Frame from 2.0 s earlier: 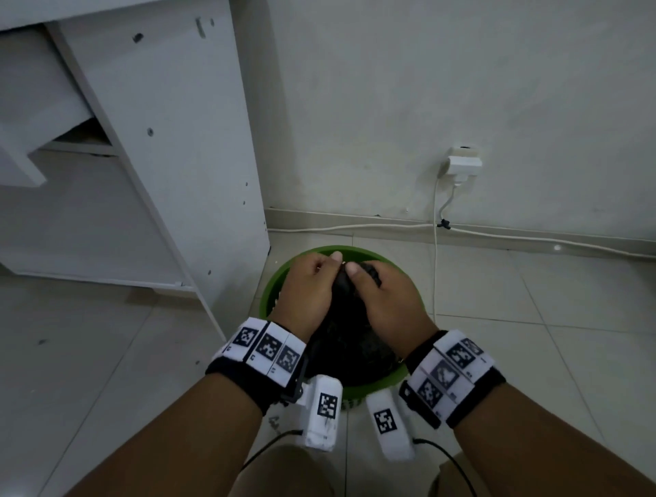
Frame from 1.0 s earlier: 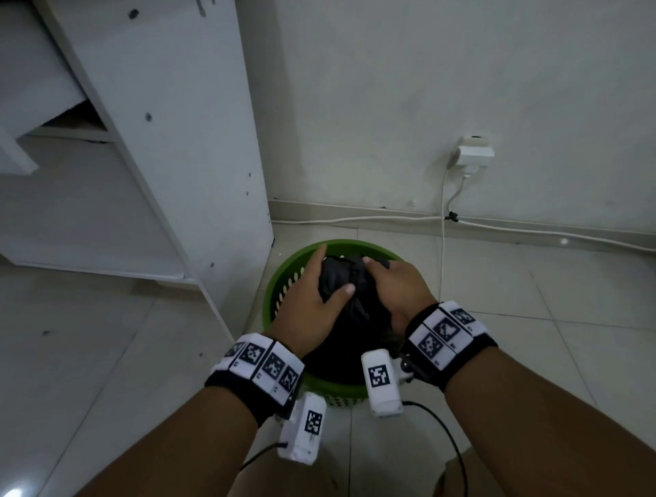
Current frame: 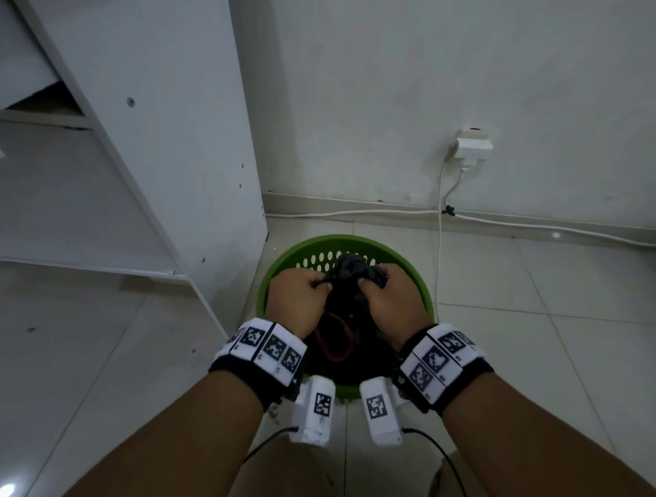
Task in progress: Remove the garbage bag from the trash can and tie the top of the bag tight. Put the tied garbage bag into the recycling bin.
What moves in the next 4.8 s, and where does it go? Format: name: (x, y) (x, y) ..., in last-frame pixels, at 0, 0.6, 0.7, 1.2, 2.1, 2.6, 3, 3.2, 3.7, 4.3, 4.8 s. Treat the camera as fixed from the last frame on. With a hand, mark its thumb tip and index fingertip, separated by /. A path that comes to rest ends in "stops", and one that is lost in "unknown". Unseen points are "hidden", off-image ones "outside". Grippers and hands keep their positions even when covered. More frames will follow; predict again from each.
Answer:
filled black garbage bag with red drawstring: (344, 320) (331, 338) (332, 342) (326, 336) (342, 321) (353, 289) hidden hidden hidden hidden hidden
left hand: (328, 285)/(334, 292) (340, 270)/(355, 289) (336, 271)/(346, 293) (319, 387)/(273, 319) (310, 394)/(266, 305) (308, 394)/(235, 337) unknown
right hand: (363, 277)/(362, 280) (321, 304)/(331, 262) (323, 296)/(326, 277) (328, 289)/(335, 300) (365, 252)/(358, 245) (378, 189)/(371, 180) unknown

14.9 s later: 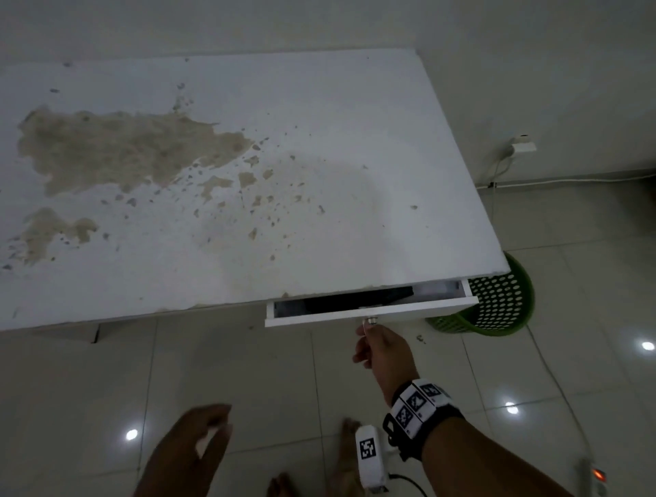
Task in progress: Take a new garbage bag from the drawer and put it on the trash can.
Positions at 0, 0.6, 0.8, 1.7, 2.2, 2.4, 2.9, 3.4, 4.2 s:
empty black garbage bag: (359, 299) (369, 314) (369, 316) (180, 364) (236, 321) (294, 334) (420, 332) (451, 364) (628, 328)
white desk drawer: hidden (376, 327) (377, 330) (373, 300) (366, 290) (312, 290) stops

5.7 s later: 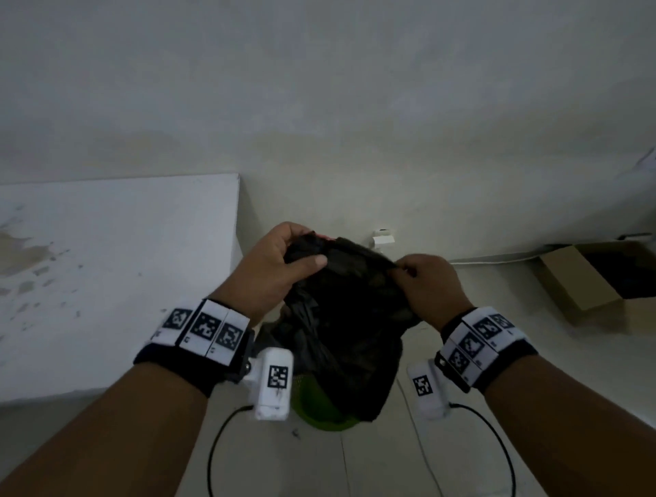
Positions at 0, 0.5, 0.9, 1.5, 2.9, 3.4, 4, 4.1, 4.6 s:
empty black garbage bag: (343, 323) (357, 347) (341, 382) (330, 386) (327, 366) (330, 368) (325, 360) (325, 362) (325, 366)
left hand: (320, 256)/(315, 244) (304, 305)/(310, 309) (301, 360)/(297, 359) (286, 377)/(295, 378) (300, 382)/(291, 379) (293, 388)/(293, 396) (289, 382)/(294, 378) (275, 385)/(282, 385) (273, 389)/(272, 388)
right hand: (393, 269)/(393, 279) (409, 292)/(405, 297) (392, 338)/(390, 341) (369, 355)/(360, 357) (357, 373)/(369, 357) (370, 377)/(371, 380) (362, 376)/(356, 368) (365, 379)/(357, 368) (379, 373)/(379, 376)

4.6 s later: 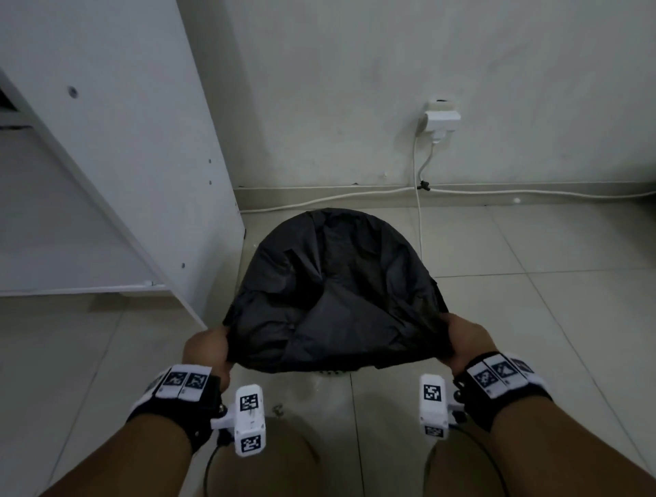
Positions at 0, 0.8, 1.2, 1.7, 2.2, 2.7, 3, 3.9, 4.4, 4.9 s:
empty black garbage bag: (336, 295) (337, 306) (337, 313) (336, 282) (340, 303) (338, 289) (340, 286) (337, 275) (333, 272) (330, 273)
left hand: (239, 326)/(239, 327) (255, 280)/(262, 290) (267, 312)/(278, 336) (269, 298)/(279, 305) (276, 324)/(284, 334) (322, 320)/(307, 339) (308, 315)/(277, 319) (317, 349)/(315, 339) (329, 352)/(333, 335) (330, 347)/(339, 345)
right hand: (437, 312)/(433, 322) (412, 259)/(413, 289) (420, 295)/(427, 333) (401, 306)/(407, 309) (414, 328)/(401, 328) (386, 323)/(383, 317) (402, 328)/(423, 325) (338, 337)/(340, 353) (335, 355)/(331, 349) (343, 349)/(331, 343)

